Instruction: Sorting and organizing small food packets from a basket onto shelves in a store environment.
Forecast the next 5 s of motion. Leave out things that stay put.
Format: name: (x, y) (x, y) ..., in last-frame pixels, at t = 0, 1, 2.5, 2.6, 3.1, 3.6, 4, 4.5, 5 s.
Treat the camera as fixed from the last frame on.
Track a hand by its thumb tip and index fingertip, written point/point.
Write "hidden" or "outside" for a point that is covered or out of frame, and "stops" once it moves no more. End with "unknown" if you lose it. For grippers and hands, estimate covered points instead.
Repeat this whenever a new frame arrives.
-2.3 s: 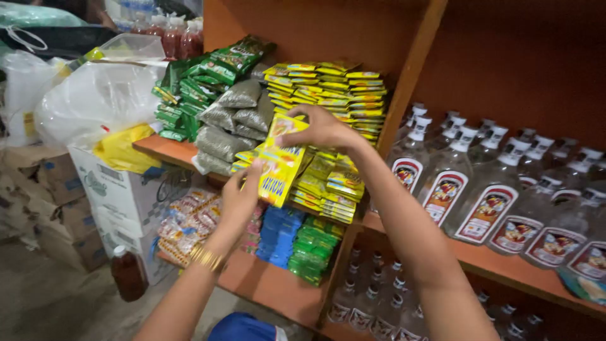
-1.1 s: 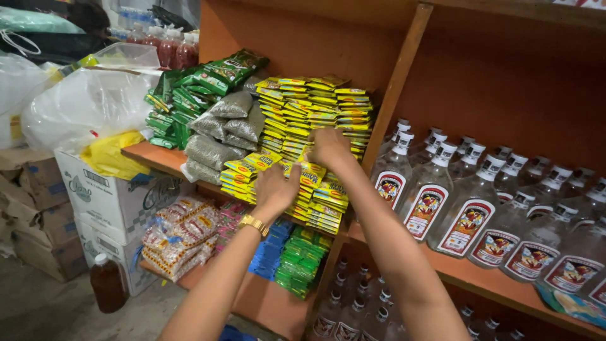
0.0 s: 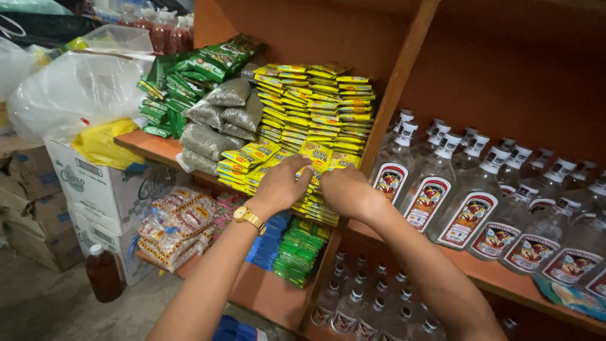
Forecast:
left hand: (310, 169)/(307, 161) (311, 168)/(296, 151) outside outside outside outside outside outside outside
right hand: (333, 193)/(337, 192) (315, 165)/(323, 160) outside outside outside outside outside outside outside

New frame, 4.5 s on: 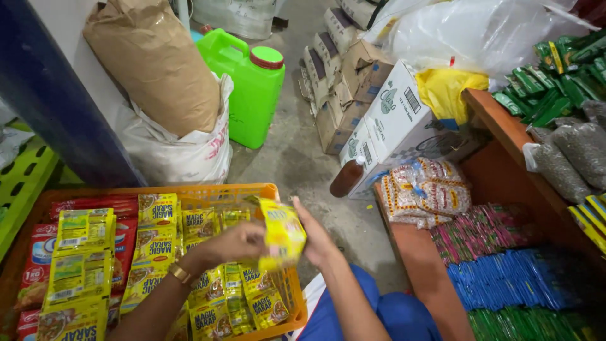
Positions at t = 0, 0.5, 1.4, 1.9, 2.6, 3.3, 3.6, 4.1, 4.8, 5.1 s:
bunch of yellow Magic Sarap sachet strips: (278, 237) (257, 227) (255, 249) (254, 233) (255, 226) (257, 222) (281, 207) (287, 206) (281, 212) (278, 213)
left hand: (273, 253)/(280, 250) (222, 181)/(245, 184) (235, 235)/(238, 234) (244, 203)/(243, 205) (253, 215)/(238, 211) (255, 215)/(250, 222) (273, 226)/(275, 220) (274, 228)/(273, 217) (266, 220)/(264, 210) (255, 224)/(261, 207)
right hand: (296, 200)/(272, 211) (266, 233)/(260, 226) (274, 240)/(265, 227) (269, 229)/(263, 219) (272, 233)/(269, 225) (282, 219)/(282, 211) (299, 201)/(284, 203) (295, 204)/(291, 198) (285, 213)/(287, 207) (284, 214)/(288, 203)

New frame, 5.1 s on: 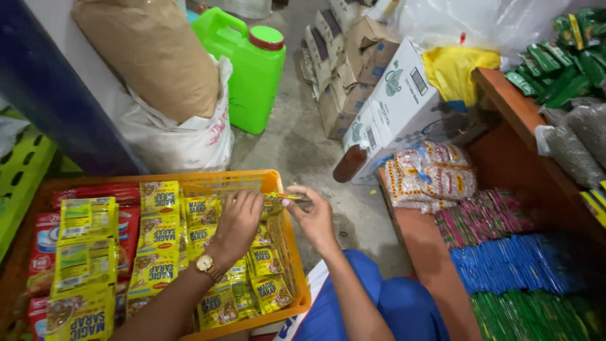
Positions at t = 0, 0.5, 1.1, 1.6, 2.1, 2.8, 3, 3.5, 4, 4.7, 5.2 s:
bunch of yellow Magic Sarap sachet strips: (278, 201) (285, 200) (282, 203) (290, 189) (278, 192) (279, 203) (282, 202) (287, 201) (288, 201) (276, 198) (276, 207)
left hand: (254, 212)/(261, 195) (262, 214)/(264, 204) (261, 214)/(262, 204) (264, 216)/(269, 189) (266, 218)/(272, 195) (265, 217)/(268, 195) (268, 218)/(273, 197) (276, 218)/(277, 196) (270, 224)/(281, 200) (261, 211)/(268, 198) (270, 199)/(268, 193)
right hand: (285, 202)/(288, 191) (293, 204)/(292, 190) (289, 209)/(284, 196) (297, 194)/(305, 180) (294, 194)/(290, 190) (284, 214)/(285, 193) (291, 208)/(291, 188) (301, 198)/(304, 184) (303, 198)/(305, 184) (306, 205)/(291, 189) (283, 207)/(281, 199)

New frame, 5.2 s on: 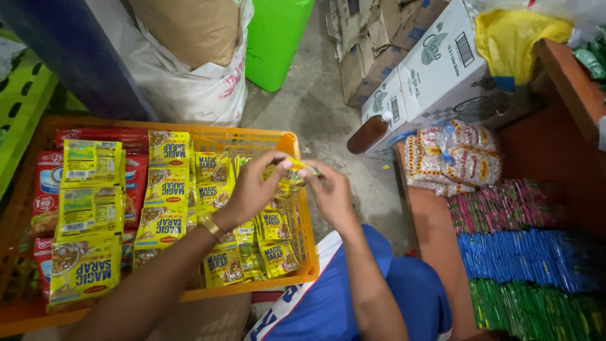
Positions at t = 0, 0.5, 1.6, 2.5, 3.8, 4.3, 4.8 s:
bunch of yellow Magic Sarap sachet strips: (294, 172) (302, 163) (284, 164) (279, 167) (297, 161) (289, 164) (287, 179)
left hand: (289, 164)/(287, 157) (287, 177)/(291, 167) (269, 158)/(271, 170) (273, 156)/(279, 156) (278, 172)/(281, 169) (269, 161)/(274, 159) (269, 164)/(275, 161)
right hand: (301, 174)/(299, 165) (319, 160)/(325, 143) (296, 177)/(298, 163) (282, 188)/(288, 171) (329, 159)/(346, 142) (322, 186)/(310, 162) (323, 174)/(323, 152)

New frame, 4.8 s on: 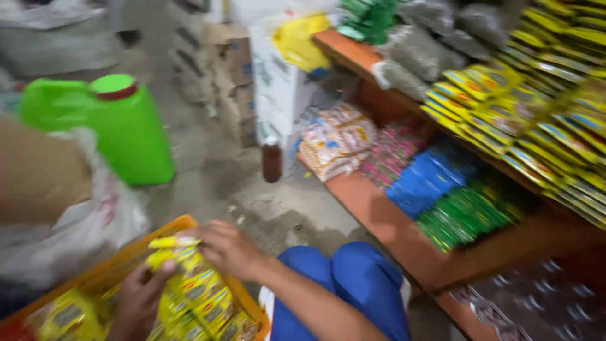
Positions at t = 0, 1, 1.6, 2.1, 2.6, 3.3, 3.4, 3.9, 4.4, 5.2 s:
bunch of yellow Magic Sarap sachet strips: (182, 270) (175, 267) (187, 260) (192, 253) (197, 241) (174, 285) (171, 285) (161, 256) (185, 249) (189, 284)
left hand: (165, 266)/(173, 258) (153, 253)/(159, 245) (174, 256)/(180, 245) (185, 262)/(190, 252) (195, 272)/(205, 268) (155, 258)/(154, 251) (158, 259)/(157, 252) (178, 259)/(175, 245) (205, 272)/(198, 253) (164, 276)/(174, 258)
right hand: (201, 249)/(184, 234) (193, 240)/(188, 228) (183, 245)/(190, 238) (188, 239)/(189, 228) (198, 226)/(200, 211) (205, 257)/(169, 250) (195, 250)/(177, 234) (175, 279)/(180, 263) (186, 251)/(199, 230) (203, 262)/(169, 250)

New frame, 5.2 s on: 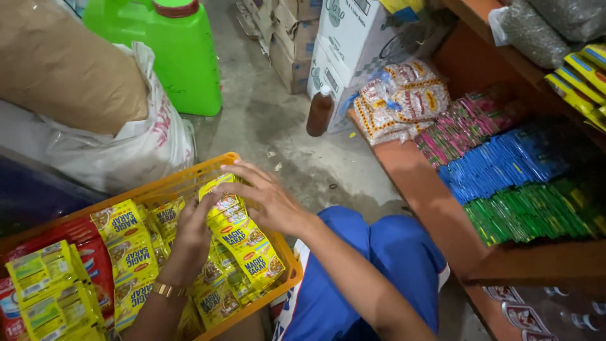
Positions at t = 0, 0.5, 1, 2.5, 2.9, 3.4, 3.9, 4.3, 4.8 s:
bunch of yellow Magic Sarap sachet strips: (233, 223) (233, 223) (232, 214) (186, 201) (154, 201) (148, 200) (201, 197) (208, 199) (186, 205)
left hand: (209, 210)/(220, 194) (191, 186)/(203, 181) (225, 202)/(216, 178) (178, 185)/(179, 178) (123, 176)/(118, 170) (126, 179)/(117, 171) (199, 192)/(198, 181) (212, 202)/(208, 183) (172, 188)/(165, 175)
right hand: (249, 204)/(220, 186) (249, 200)/(233, 173) (245, 196)/(236, 171) (231, 193)/(225, 178) (224, 233)/(218, 209) (225, 224)/(219, 215) (226, 200)/(224, 192) (229, 195)/(230, 188) (224, 214)/(224, 215)

